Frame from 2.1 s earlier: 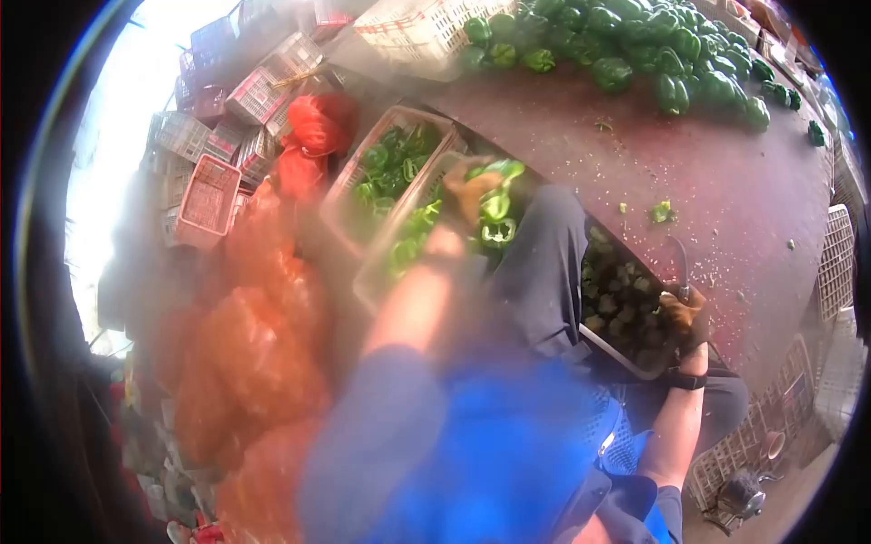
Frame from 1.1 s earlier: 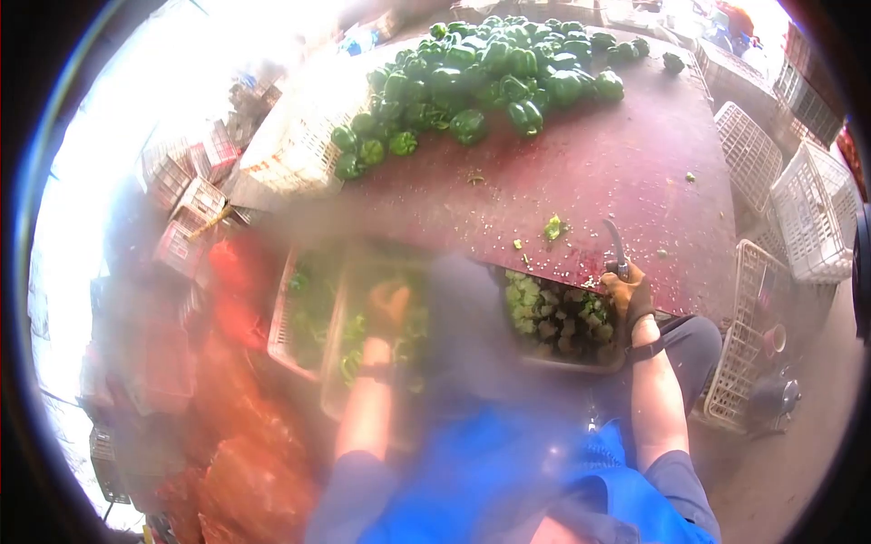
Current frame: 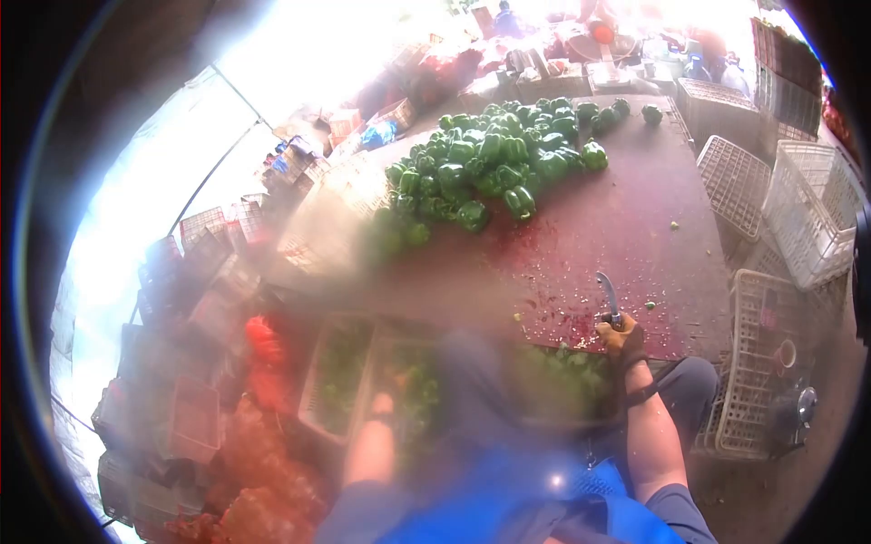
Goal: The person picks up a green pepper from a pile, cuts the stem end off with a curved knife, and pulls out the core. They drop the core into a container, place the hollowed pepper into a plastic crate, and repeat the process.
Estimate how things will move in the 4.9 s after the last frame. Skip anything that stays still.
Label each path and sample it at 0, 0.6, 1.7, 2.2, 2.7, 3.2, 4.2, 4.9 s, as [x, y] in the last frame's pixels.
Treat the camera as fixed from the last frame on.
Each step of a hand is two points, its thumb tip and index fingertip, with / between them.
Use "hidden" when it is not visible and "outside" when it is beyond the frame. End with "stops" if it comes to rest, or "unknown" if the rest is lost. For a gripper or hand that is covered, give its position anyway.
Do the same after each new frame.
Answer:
curved knife: [612, 305] [645, 248] [635, 178] stops
green bell pepper: hidden hidden hidden [515, 121] [518, 143] [527, 159] [535, 171] hidden
left hand: [409, 375]/[402, 370] [466, 262]/[462, 251] [501, 120]/[488, 112] [516, 109]/[516, 123] [521, 126]/[522, 139] [526, 136]/[527, 147] [503, 156]/[502, 151] [480, 172]/[475, 167]
right hand: [600, 324]/[602, 321] [631, 252]/[634, 252] [635, 184]/[638, 175] stops

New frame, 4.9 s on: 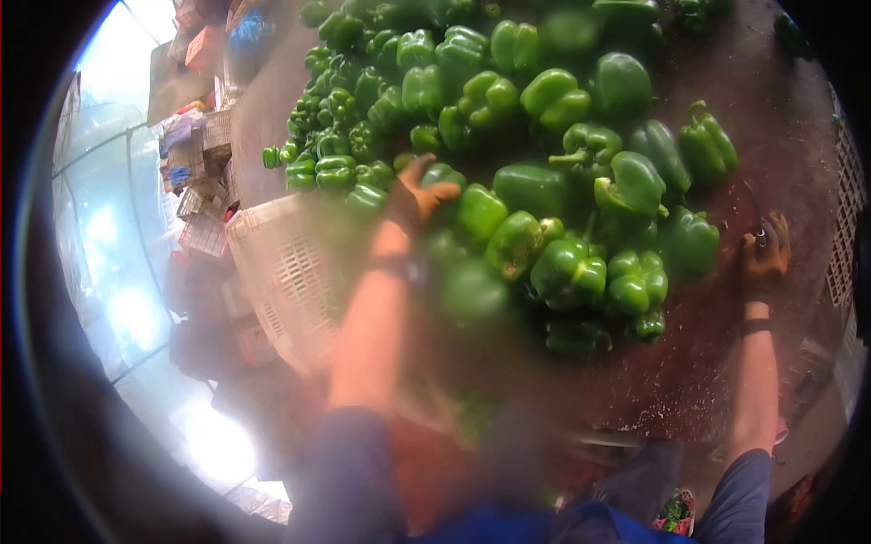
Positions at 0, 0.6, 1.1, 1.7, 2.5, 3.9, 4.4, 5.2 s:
curved knife: [758, 224] [758, 227] [760, 223] [750, 207] [738, 303] [640, 497] [647, 471] [642, 462]
green bell pepper: hidden hidden hidden hidden hidden [608, 496] [610, 471] [609, 463]
green bell pepper: [687, 243] [687, 243] [687, 243] [729, 301] [705, 390] hidden hidden hidden
green bell pepper: [555, 101] [555, 101] [583, 169] [609, 254] [642, 352] hidden hidden hidden
green bell pepper: [631, 188] [631, 188] [631, 188] [684, 299] [664, 388] hidden hidden hidden
left hand: [452, 188]/[430, 156] [533, 32]/[535, 28] [607, 136]/[567, 87] [632, 222]/[605, 167] [669, 325]/[679, 279] [603, 498]/[596, 499] [596, 479]/[600, 469] [598, 465]/[604, 457]
right hand: [754, 234]/[765, 219] [754, 236]/[765, 219] [752, 236]/[765, 220] [740, 241]/[737, 226] [727, 323]/[728, 304] [614, 499]/[627, 486] [623, 474]/[625, 464] [624, 470]/[626, 456]

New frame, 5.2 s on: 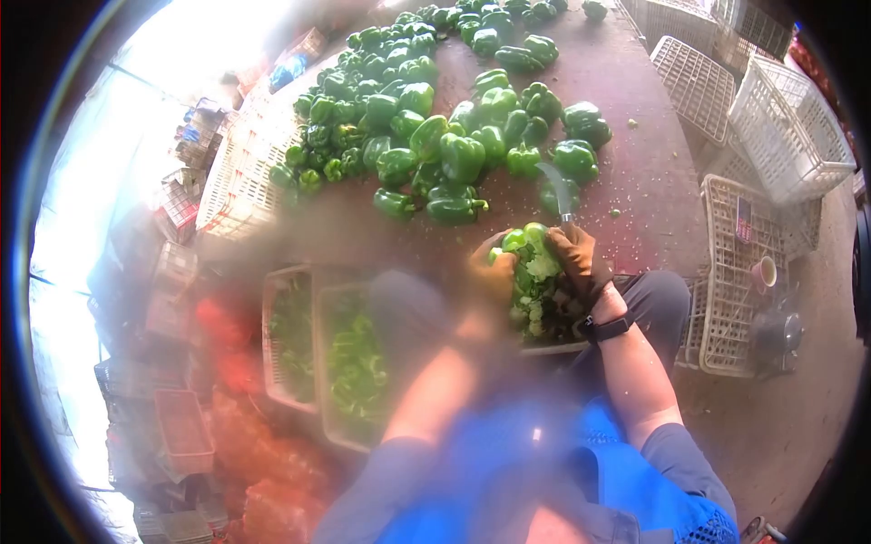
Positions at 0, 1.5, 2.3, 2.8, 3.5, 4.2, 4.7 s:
curved knife: [562, 203] [528, 223] [528, 226] [541, 213] [519, 240] [520, 254] [525, 220]
green bell pepper: [525, 248] [527, 273] [523, 277] [525, 278] [284, 299] hidden hidden
left hand: [511, 258]/[514, 237] [521, 267]/[539, 260] [523, 276]/[523, 270] [517, 279]/[529, 275] [270, 305]/[268, 287] [364, 212]/[374, 209] [466, 208]/[440, 203]
right hand: [548, 233]/[545, 234] [537, 254]/[534, 245] [541, 257]/[531, 243] [540, 247]/[536, 232] [523, 276]/[516, 260] [531, 283]/[528, 275] [533, 243]/[531, 242]

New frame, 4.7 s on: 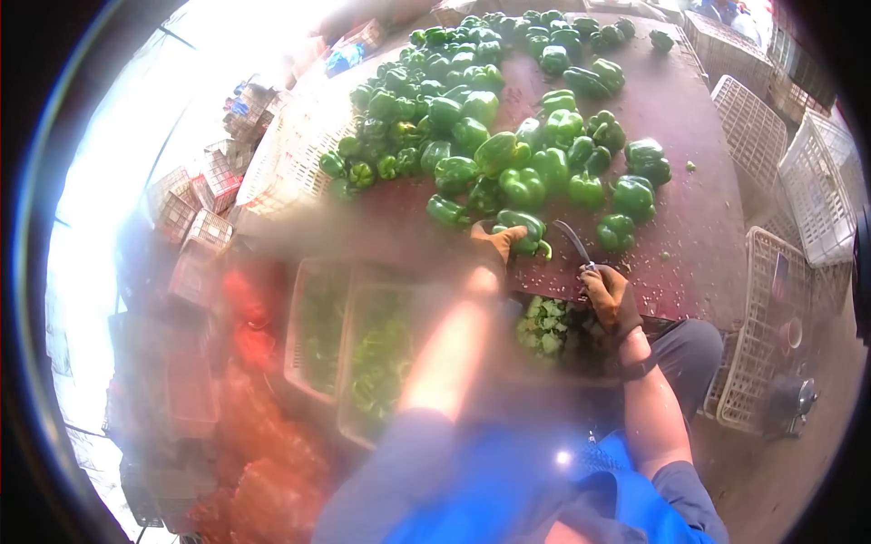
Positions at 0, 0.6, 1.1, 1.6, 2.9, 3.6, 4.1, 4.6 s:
curved knife: [581, 253] [573, 254] [569, 279] [589, 262] [616, 239] stops
green bell pepper: [520, 231] [556, 247] [551, 245] [557, 260] [586, 265] [580, 263] [572, 263] [561, 255]
left hand: [523, 230]/[496, 220] [568, 266]/[538, 223] [562, 247]/[531, 223] [550, 256]/[539, 231] [581, 288]/[579, 251] [578, 284]/[577, 260] [554, 276]/[539, 246] [564, 267]/[538, 238]
right hand: [587, 277]/[583, 275] [581, 274]/[579, 268] [571, 290]/[576, 292] [577, 292]/[589, 281] [596, 267]/[609, 261] [599, 275]/[607, 265] [596, 269]/[605, 272] [601, 282]/[595, 261]

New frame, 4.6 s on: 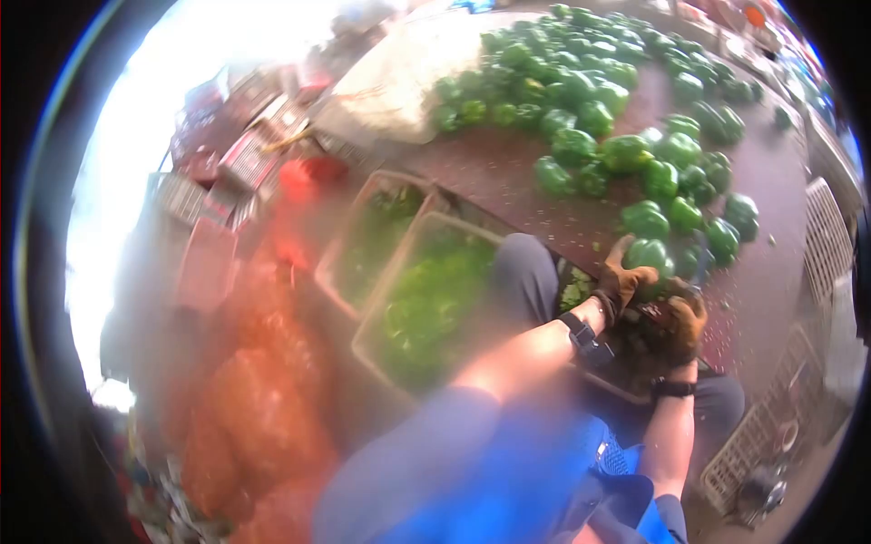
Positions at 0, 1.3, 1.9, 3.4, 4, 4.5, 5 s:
curved knife: [700, 268] [693, 266] [664, 266] [695, 268] [706, 274] [688, 266] [696, 264]
green bell pepper: [645, 219] [652, 222] [651, 250] [658, 283] [672, 297] [656, 293] [645, 281]
left hand: [651, 272]/[635, 237] [656, 242]/[647, 194] [655, 262]/[640, 225] [642, 287]/[654, 271] [661, 333]/[677, 278] [648, 305]/[660, 266] [640, 291]/[651, 274]
right hand: [676, 301]/[676, 280] [682, 284]/[678, 279] [654, 285]/[650, 288] [668, 299]/[669, 291] [680, 289]/[680, 280] [667, 304]/[681, 274] [671, 303]/[681, 271]

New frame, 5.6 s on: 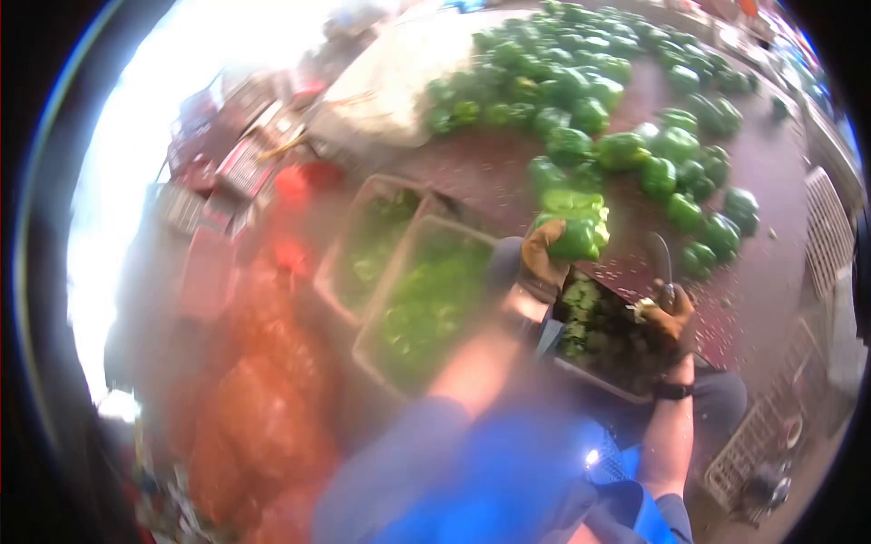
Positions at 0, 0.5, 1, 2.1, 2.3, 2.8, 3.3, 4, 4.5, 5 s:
curved knife: [664, 272] [642, 287] [631, 295] [672, 270] [659, 284] [709, 272] [713, 285] [688, 269] [678, 268] [680, 266]
long green bell pepper: [621, 151] [621, 151] [621, 151] [665, 251] [655, 236] [678, 264] [672, 276] [657, 284] [653, 275] [648, 272]
left hand: [553, 226]/[572, 207] [341, 229]/[354, 219] [591, 157]/[580, 129] [659, 267]/[654, 248] [656, 252]/[646, 239] [673, 281]/[672, 268] [670, 290]/[674, 285] [657, 294]/[674, 266] [669, 297]/[671, 243] [661, 290]/[671, 259]
right hand: [647, 307]/[656, 287] [634, 319]/[640, 312] [634, 323]/[639, 319] [666, 290]/[669, 287] [656, 302]/[657, 302] [678, 289]/[676, 285] [677, 298]/[679, 289] [666, 312]/[661, 311] [655, 298]/[657, 288] [655, 304]/[661, 273]

